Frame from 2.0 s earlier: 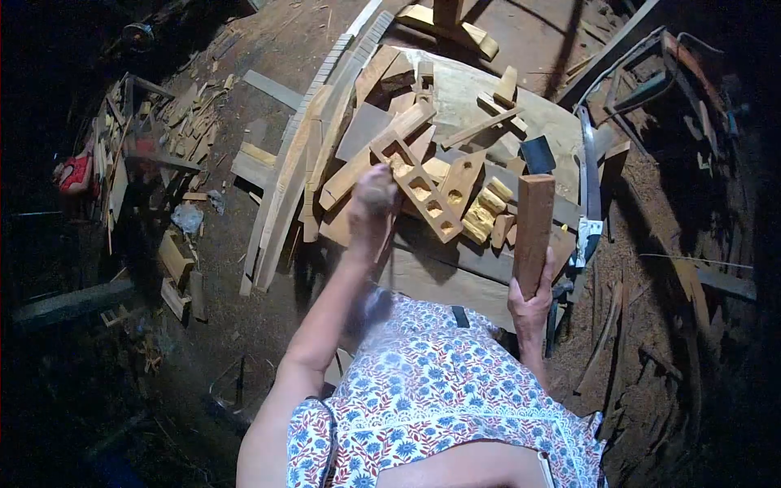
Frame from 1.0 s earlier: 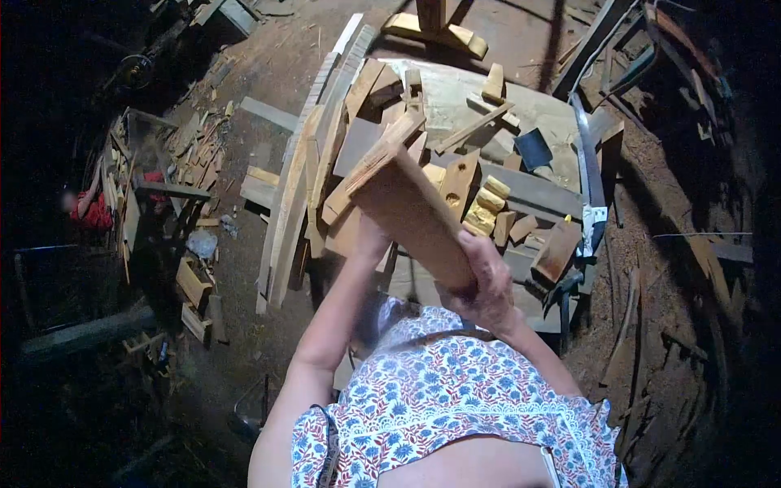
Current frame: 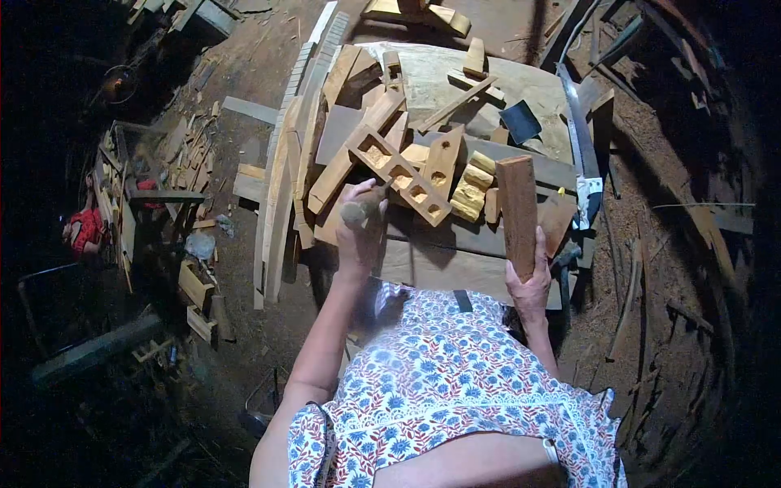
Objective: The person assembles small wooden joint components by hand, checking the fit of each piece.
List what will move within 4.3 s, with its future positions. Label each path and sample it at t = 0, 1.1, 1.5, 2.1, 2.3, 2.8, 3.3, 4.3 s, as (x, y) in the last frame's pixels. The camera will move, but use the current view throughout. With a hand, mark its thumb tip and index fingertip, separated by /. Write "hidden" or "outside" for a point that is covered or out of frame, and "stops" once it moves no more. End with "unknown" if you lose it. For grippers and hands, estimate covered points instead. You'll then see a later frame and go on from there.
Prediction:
wooden-handled chisel: (364, 205) (403, 216) (397, 222) (396, 219) (412, 217) (440, 174) (475, 223) (467, 167)
long reddish-brown wooden mallet block: (517, 215) (511, 214) (512, 216) (513, 241) (515, 250) (520, 264) (536, 256) (588, 224)
wooden block with four mortises: (399, 176) (399, 176) (399, 176) (399, 176) (397, 174) (406, 157) stops
left hand: (383, 202)/(370, 185) (413, 219)/(407, 201) (411, 226)/(397, 210) (395, 229)/(396, 210) (412, 227)/(427, 207) (430, 184)/(437, 171) (479, 230)/(496, 210) (471, 178)/(475, 151)
right hand: (508, 265)/(540, 227) (503, 266)/(533, 225) (505, 264)/(534, 223) (496, 286)/(533, 252) (494, 294)/(531, 263) (486, 309)/(530, 289) (511, 287)/(551, 270) (537, 266)/(590, 250)

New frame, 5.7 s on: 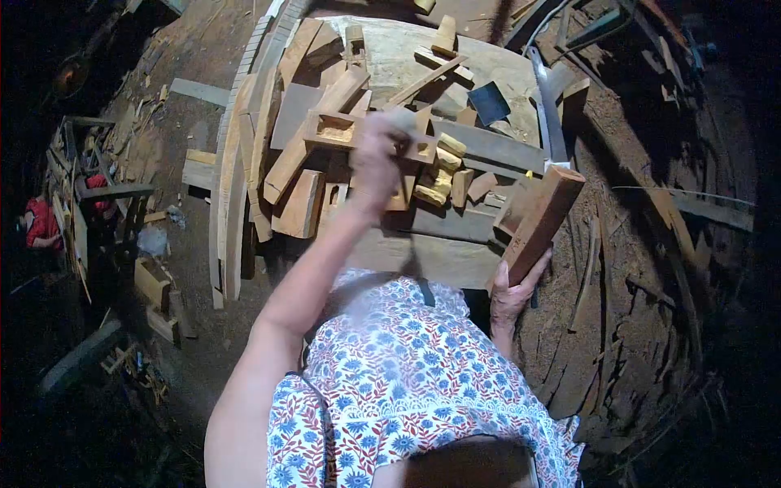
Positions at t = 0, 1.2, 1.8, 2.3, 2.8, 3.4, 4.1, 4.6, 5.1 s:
wooden-handled chisel: (393, 127) (342, 140) (350, 151) (348, 147) (342, 142) (365, 123) (370, 129) (388, 127) (382, 125)
long reddish-brown wooden mallet block: (539, 226) (281, 244) (318, 197) (361, 213) (411, 261) (476, 267) (479, 253) (502, 161) (435, 105)
left hand: (407, 147)/(407, 131) (362, 135)/(350, 122) (372, 170)/(348, 144) (390, 196)/(364, 161) (378, 161)/(358, 135) (379, 128)/(369, 122) (388, 135)/(373, 125) (404, 137)/(389, 124) (396, 137)/(392, 120)
right hand: (499, 264)/(545, 246) (335, 271)/(280, 227) (360, 248)/(339, 173) (388, 285)/(394, 212) (419, 318)/(441, 263) (459, 317)/(494, 279) (467, 305)/(501, 265) (497, 253)/(545, 189) (464, 213)/(498, 131)

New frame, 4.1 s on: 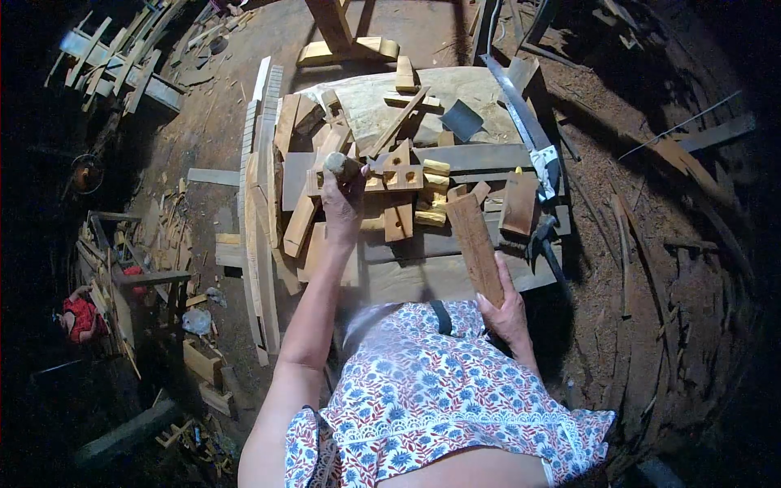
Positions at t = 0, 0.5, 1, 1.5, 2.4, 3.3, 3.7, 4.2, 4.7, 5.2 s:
wooden-handled chisel: (347, 168) (361, 162) (355, 162) (346, 167) (355, 160) (366, 160) (399, 159) (397, 161) (388, 163) (387, 181)
long reddish-brown wooden mallet block: (475, 248) (432, 148) (360, 126) (457, 152) (364, 134) (486, 142) (521, 139) (453, 162) (444, 192) (473, 227)
left hand: (362, 169)/(349, 164) (376, 167)/(361, 160) (369, 168)/(360, 155) (361, 171)/(351, 164) (375, 169)/(359, 162) (381, 166)/(366, 160) (411, 167)/(405, 149) (411, 166)/(399, 146) (402, 168)/(391, 147) (396, 190)/(387, 167)
right hand: (477, 299)/(500, 253) (464, 228)/(477, 154) (419, 201)/(408, 124) (465, 210)/(488, 152) (428, 197)/(410, 127) (493, 202)/(516, 145) (501, 210)/(534, 160) (459, 220)/(481, 170) (453, 245)/(469, 195) (471, 276)/(491, 231)

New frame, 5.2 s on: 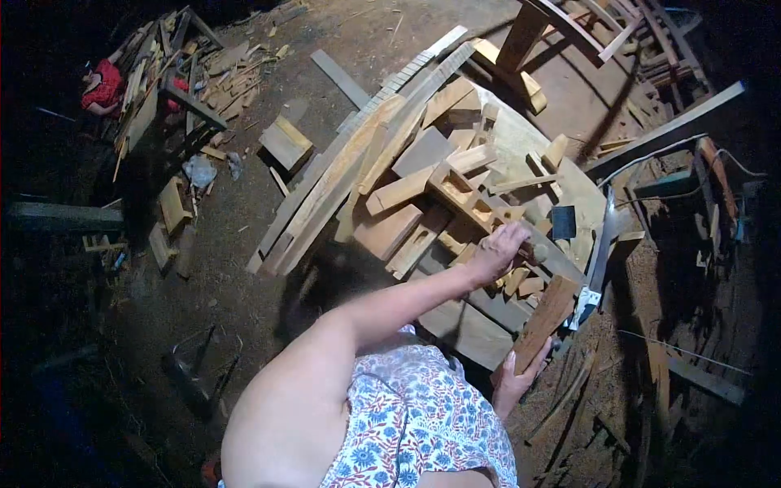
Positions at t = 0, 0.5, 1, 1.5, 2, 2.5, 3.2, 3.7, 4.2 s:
wooden-handled chisel: (515, 243) (517, 241) (501, 228) (519, 201) (545, 228) (538, 237) (504, 234) (525, 228) (548, 246)
long reddish-brown wooden mallet block: (541, 326) (556, 304) (565, 302) (575, 323) (603, 306) (557, 265) (575, 320) (576, 317) (564, 275)
left hand: (513, 254)/(526, 235) (513, 250)/(520, 232) (515, 242)/(498, 212) (525, 219)/(522, 199) (540, 240)/(550, 223) (545, 251)/(552, 233) (517, 247)/(517, 231) (529, 240)/(532, 225) (551, 253)/(564, 236)
right hand: (512, 356)/(549, 338) (535, 340)/(567, 319) (547, 339)/(579, 317) (556, 351)/(588, 337) (576, 343)/(613, 328) (538, 317)/(577, 288) (555, 350)/(588, 335) (557, 348)/(592, 332) (553, 321)/(594, 297)

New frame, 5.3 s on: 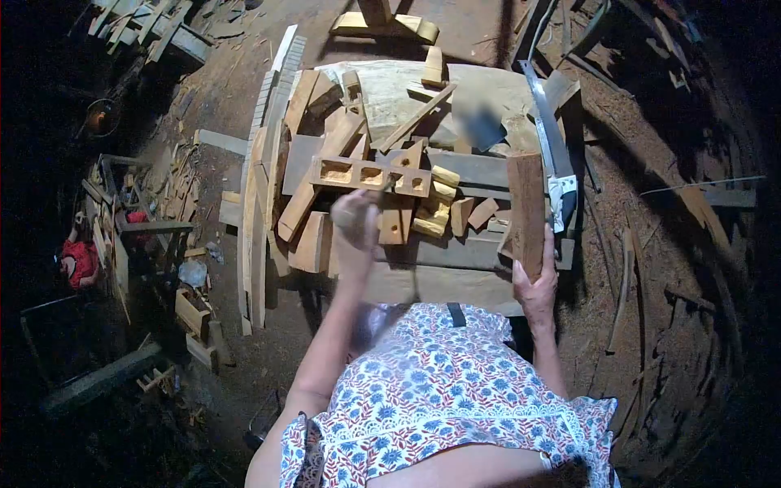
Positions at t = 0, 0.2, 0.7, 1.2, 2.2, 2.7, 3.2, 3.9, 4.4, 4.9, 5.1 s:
wooden-handled chisel: (361, 205) (319, 207) (301, 259) (299, 321) (230, 326) (193, 309) (182, 253) (350, 166) (439, 194) (438, 205) (445, 203)
long reddish-brown wooden mallet block: (526, 215) (520, 230) (470, 241) (467, 260) (464, 248) (464, 248) (464, 248) (466, 232) (471, 238) (496, 225) (547, 235)
wooden block with four mortises: (370, 176) (370, 176) (370, 176) (370, 176) (358, 200) (307, 205) (308, 193) stops
left hand: (376, 216)/(365, 198) (323, 205)/(319, 193) (318, 250)/(312, 246) (316, 307)/(308, 308) (239, 310)/(236, 312) (202, 288)/(199, 290) (197, 238)/(196, 234) (368, 159)/(359, 157) (460, 196)/(449, 180) (467, 209)/(460, 196) (464, 215)/(462, 192)
right hand: (515, 264)/(547, 223) (511, 276)/(541, 237) (469, 276)/(497, 245) (440, 242)/(455, 201) (396, 189)/(373, 170) (318, 167)/(290, 164) (414, 270)/(425, 247) (460, 259)/(484, 235) (466, 268)/(486, 239) (482, 255)/(514, 228) (494, 255)/(527, 230)

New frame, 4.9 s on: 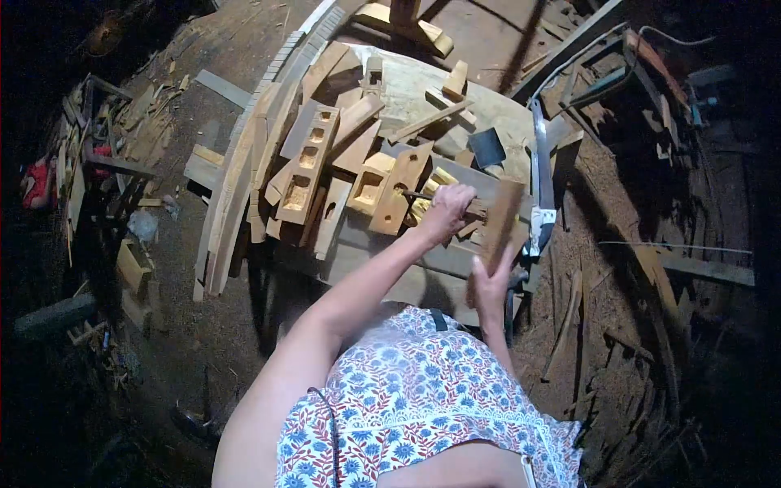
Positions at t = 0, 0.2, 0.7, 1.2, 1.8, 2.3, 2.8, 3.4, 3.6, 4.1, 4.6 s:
wooden-handled chisel: (447, 204) (451, 204) (448, 205) (451, 204) (428, 228) (369, 163) (381, 178) (371, 205) (373, 204) (345, 192) (388, 196)
long reddish-brown wooden mallet block: (497, 234) (542, 251) (490, 243) (512, 256) (513, 250) (513, 250) (513, 242) (366, 263) (389, 238) (483, 240) (522, 247)
left hand: (472, 214)/(471, 200) (466, 219)/(471, 197) (472, 218)/(472, 203) (469, 219)/(467, 204) (452, 243)/(448, 242) (381, 149)/(376, 154) (399, 176)/(392, 170) (386, 194)/(389, 190) (389, 192)/(392, 188) (346, 192)/(347, 181) (407, 197)/(400, 185)
right hand: (480, 258)/(510, 241) (494, 260)/(524, 244) (471, 269)/(506, 244) (492, 278)/(526, 259) (493, 277)/(527, 257) (493, 274)/(528, 253) (495, 268)/(529, 245) (400, 288)/(406, 233) (404, 277)/(403, 224) (473, 291)/(502, 243) (506, 280)/(546, 249)

